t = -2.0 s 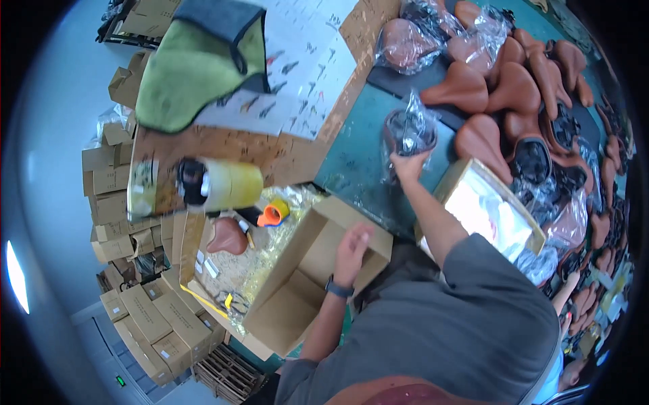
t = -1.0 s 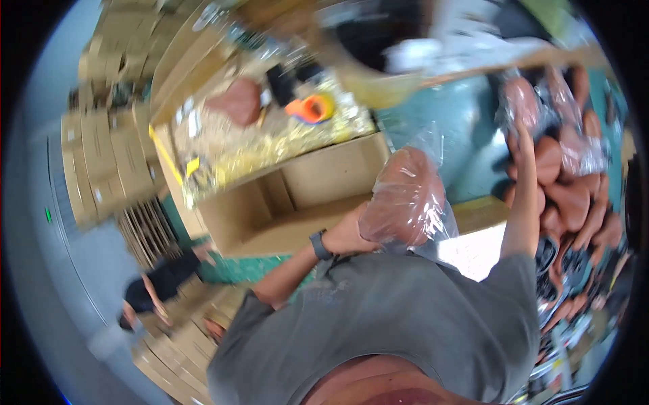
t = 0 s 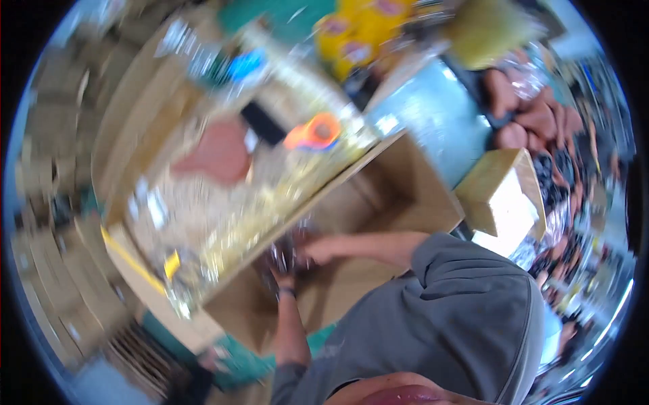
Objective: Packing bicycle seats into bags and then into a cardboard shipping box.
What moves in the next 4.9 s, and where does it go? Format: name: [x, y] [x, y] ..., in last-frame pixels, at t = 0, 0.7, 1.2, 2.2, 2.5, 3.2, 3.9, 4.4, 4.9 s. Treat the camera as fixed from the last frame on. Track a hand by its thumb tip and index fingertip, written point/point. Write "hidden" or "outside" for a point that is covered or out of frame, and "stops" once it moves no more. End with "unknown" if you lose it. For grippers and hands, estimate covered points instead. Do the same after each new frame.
brown bicycle seat in clear bag: hidden [465, 50] [446, 99] [324, 228] [319, 214] hidden hidden hidden hidden
brown bicycle seat in clear bag: [539, 83] [539, 83] [522, 89] [362, 225] [353, 204] hidden hidden hidden hidden
brown bicycle seat in clear bag: [549, 238] [549, 238] hidden hidden hidden [552, 227] [566, 197] [541, 214] [526, 209]
left hand: [304, 255]/[286, 242] [484, 112]/[472, 100] [469, 121]/[444, 92] [340, 239]/[334, 243] [326, 265]/[314, 253] [546, 243]/[547, 237] [560, 236]/[555, 229] [535, 262]/[526, 248] [518, 256]/[514, 243]
right hand: [323, 248]/[316, 246] [497, 63]/[497, 54] [531, 83]/[528, 78] [358, 212]/[358, 212] [342, 246]/[336, 241] [546, 224]/[548, 248] [540, 244]/[550, 251] [570, 244]/[571, 249] [550, 250]/[553, 249]

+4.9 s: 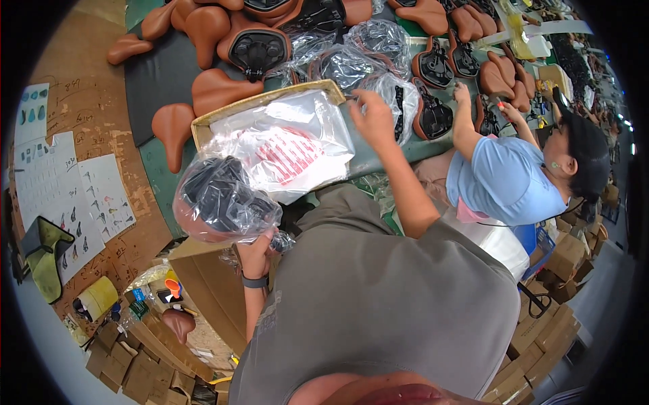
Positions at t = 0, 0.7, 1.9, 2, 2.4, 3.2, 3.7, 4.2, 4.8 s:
brown bicycle seat in clear bag: [223, 199] [241, 195] [247, 250] [246, 251] hidden hidden hidden hidden hidden
brown bicycle seat in clear bag: [377, 43] [392, 29] [316, 197] [317, 181] [283, 130] [283, 130] [283, 130] [283, 130] [238, 187]
white foam sheet: hidden hidden hidden hidden [444, 296] [468, 288] [279, 277] [242, 300] [239, 279]
left hand: [269, 230]/[262, 217] [283, 230]/[273, 226] [247, 234]/[249, 229] [244, 235]/[243, 230] [214, 261]/[197, 259] [401, 293]/[412, 284] [246, 330]/[234, 316] [281, 346]/[280, 346] [224, 252]/[208, 231]
right hand: [352, 104]/[357, 94] [403, 56]/[401, 60] [315, 242]/[323, 229] [310, 231]/[318, 217] [357, 223]/[362, 213] [452, 289]/[464, 287] [268, 359]/[243, 340] [215, 285]/[197, 284] [273, 220]/[272, 207]

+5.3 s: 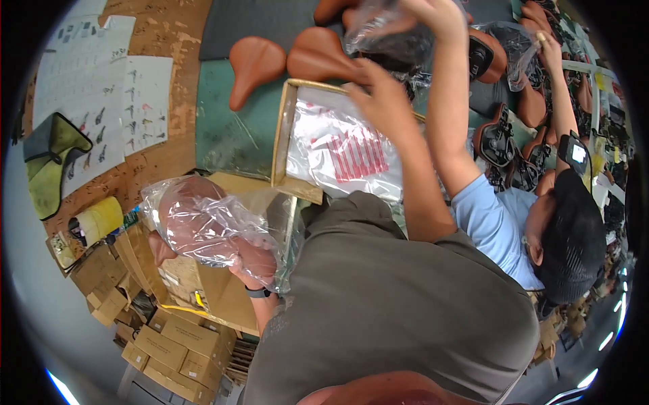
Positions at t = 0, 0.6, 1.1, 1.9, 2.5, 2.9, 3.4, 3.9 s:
brown bicycle seat in clear bag: [203, 223] [196, 257] [209, 323] [259, 275] [242, 277] hidden hidden hidden
brown bicycle seat in clear bag: [433, 87] [411, 67] [406, 85] [258, 242] [246, 256] hidden hidden hidden
brown bicycle seat in clear bag: hidden hidden [276, 5] [276, 5] [276, 5] [276, 5] outside [360, 50]
left hand: [229, 262]/[231, 233] [226, 290]/[223, 256] [221, 330]/[216, 303] [251, 274]/[252, 270] [252, 257]/[237, 253] [243, 86]/[225, 79] [289, 21]/[286, 21] [259, 31]/[259, 21]
right hand: [352, 87]/[362, 63] [359, 174]/[388, 142] [329, 90]/[328, 57] [245, 264]/[241, 247] [245, 198]/[243, 177] [347, 53]/[348, 34] [340, 71]/[338, 48] [343, 122]/[368, 88]

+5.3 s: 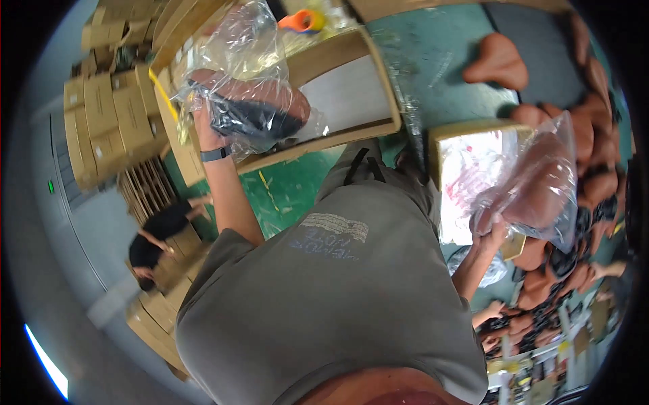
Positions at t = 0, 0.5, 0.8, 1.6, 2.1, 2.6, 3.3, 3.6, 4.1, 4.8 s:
brown bicycle seat in clear bag: [532, 187] [305, 95] [313, 96] hidden hidden hidden hidden hidden hidden hidden
brown bicycle seat in clear bag: [253, 106] [308, 127] [309, 118] hidden hidden hidden hidden hidden hidden hidden
brown bicycle seat with black underside: hidden hidden hidden [538, 258] [511, 259] [445, 264] [495, 273] [508, 219] [537, 46] [568, 32]
brown bicycle seat with black underside: hidden hidden hidden [540, 292] [540, 292] [540, 292] [540, 292] [540, 292] [537, 287] [464, 266]
clear plastic bag with red print: hidden hidden hidden [487, 211] [467, 184] [463, 180] [467, 159] [512, 216] [536, 45] [567, 29]
clear plastic bag with red print: hidden hidden hidden hidden hidden hidden hidden hidden [505, 231] [482, 198]
left hand: [209, 95]/[208, 84] [301, 104]/[299, 98] [304, 112]/[295, 97] [465, 211]/[472, 206] [471, 212]/[472, 209] [483, 221]/[481, 215] [497, 189]/[501, 192] [516, 295]/[520, 298] [593, 150]/[598, 124] [484, 223]/[482, 217]
right hand: [490, 217]/[496, 196] [322, 117]/[341, 97] [331, 131]/[341, 118] [527, 262]/[533, 266] [517, 259]/[525, 266] [437, 268]/[433, 266] [478, 288]/[481, 270] [484, 260]/[509, 260] [552, 281]/[548, 263] [449, 268]/[448, 257]

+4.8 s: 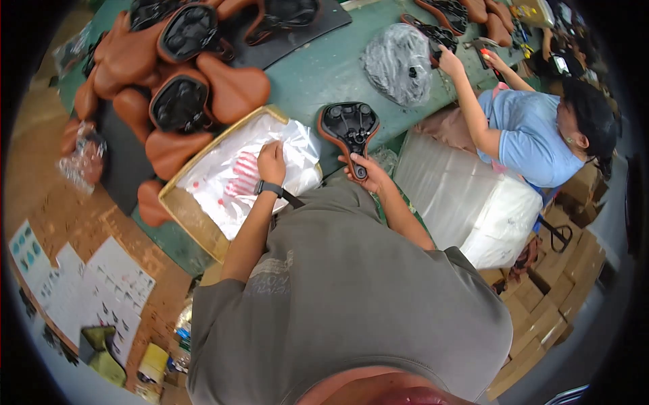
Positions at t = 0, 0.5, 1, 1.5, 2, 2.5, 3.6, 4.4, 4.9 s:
brown bicycle seat with black underside: [349, 130] [300, 143] [260, 135] [255, 137] [275, 131] [274, 103] [126, 180] stops
brown bicycle seat with black underside: hidden [327, 78] [327, 78] [327, 78] [327, 78] [327, 78] [344, 149] [239, 173] [242, 162]
clear plastic bag with red print: [253, 170] [252, 185] [186, 223] [283, 201] [221, 131] [227, 139] [128, 182] stops
clear plastic bag with red print: hidden hidden hidden hidden hidden hidden [263, 165] [255, 187] [227, 157]
left hand: [281, 143]/[279, 145] [264, 185]/[260, 178] [189, 265]/[182, 254] [266, 224]/[281, 219] [167, 150]/[181, 145] [171, 141]/[166, 116] [292, 138]/[285, 143] [264, 215]/[271, 208] [175, 210]/[171, 202]
right hand: [357, 153]/[348, 152] [327, 201]/[314, 170] [286, 206]/[269, 182] [286, 193]/[275, 178] [285, 167]/[275, 114] [273, 130]/[271, 78] [363, 163]/[377, 150] [266, 205]/[262, 198] [286, 179]/[263, 127]

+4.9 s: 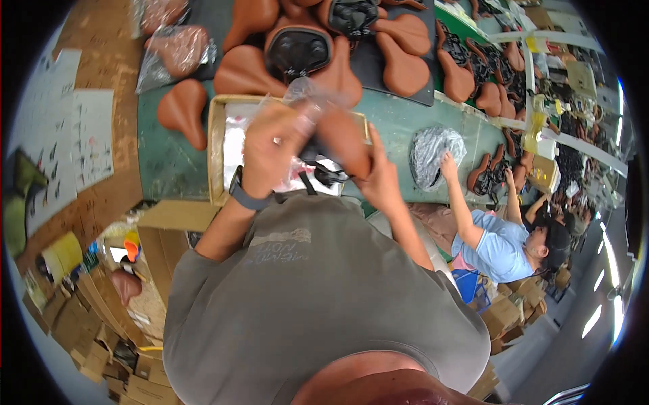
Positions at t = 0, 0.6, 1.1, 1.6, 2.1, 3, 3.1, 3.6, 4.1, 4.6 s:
brown bicycle seat with black underside: [333, 137] [180, 24] [180, 24] [180, 24] [180, 24] hidden hidden hidden hidden hidden
brown bicycle seat with black underside: [402, 69] [411, 71] [377, 187] [348, 160] [263, 188] [189, 26] [138, 39] hidden hidden hidden
brown bicycle seat with black underside: [184, 109] [184, 109] [184, 109] [184, 109] [184, 109] [187, 101] [196, 98] [282, 110] [389, 193] [389, 151]
clear plastic bag with red print: [309, 122] [171, 26] [171, 26] [171, 26] [171, 26] hidden hidden hidden hidden hidden
clear plastic bag with red print: hidden [307, 127] [289, 149] [271, 177] [246, 235] [186, 40] [137, 44] hidden hidden hidden
clear plastic bag with red print: hidden hidden hidden hidden hidden [220, 177] [220, 177] [220, 177] [291, 157] [304, 178]
left hand: [308, 124]/[313, 115] [298, 104]/[302, 96] [332, 140]/[330, 139] [273, 185]/[269, 178] [262, 232]/[266, 218] [198, 136]/[188, 108] [196, 119]/[169, 130] [275, 188]/[286, 204] [334, 149]/[328, 151] [294, 186]/[301, 188]
right hand: [351, 175]/[371, 129] [378, 55]/[396, 43] [381, 202]/[387, 202] [353, 201]/[347, 180] [300, 198]/[290, 191] [221, 41]/[222, 26] [179, 62]/[180, 63] [304, 197]/[295, 154] [380, 216]/[386, 207] [401, 221]/[398, 201]

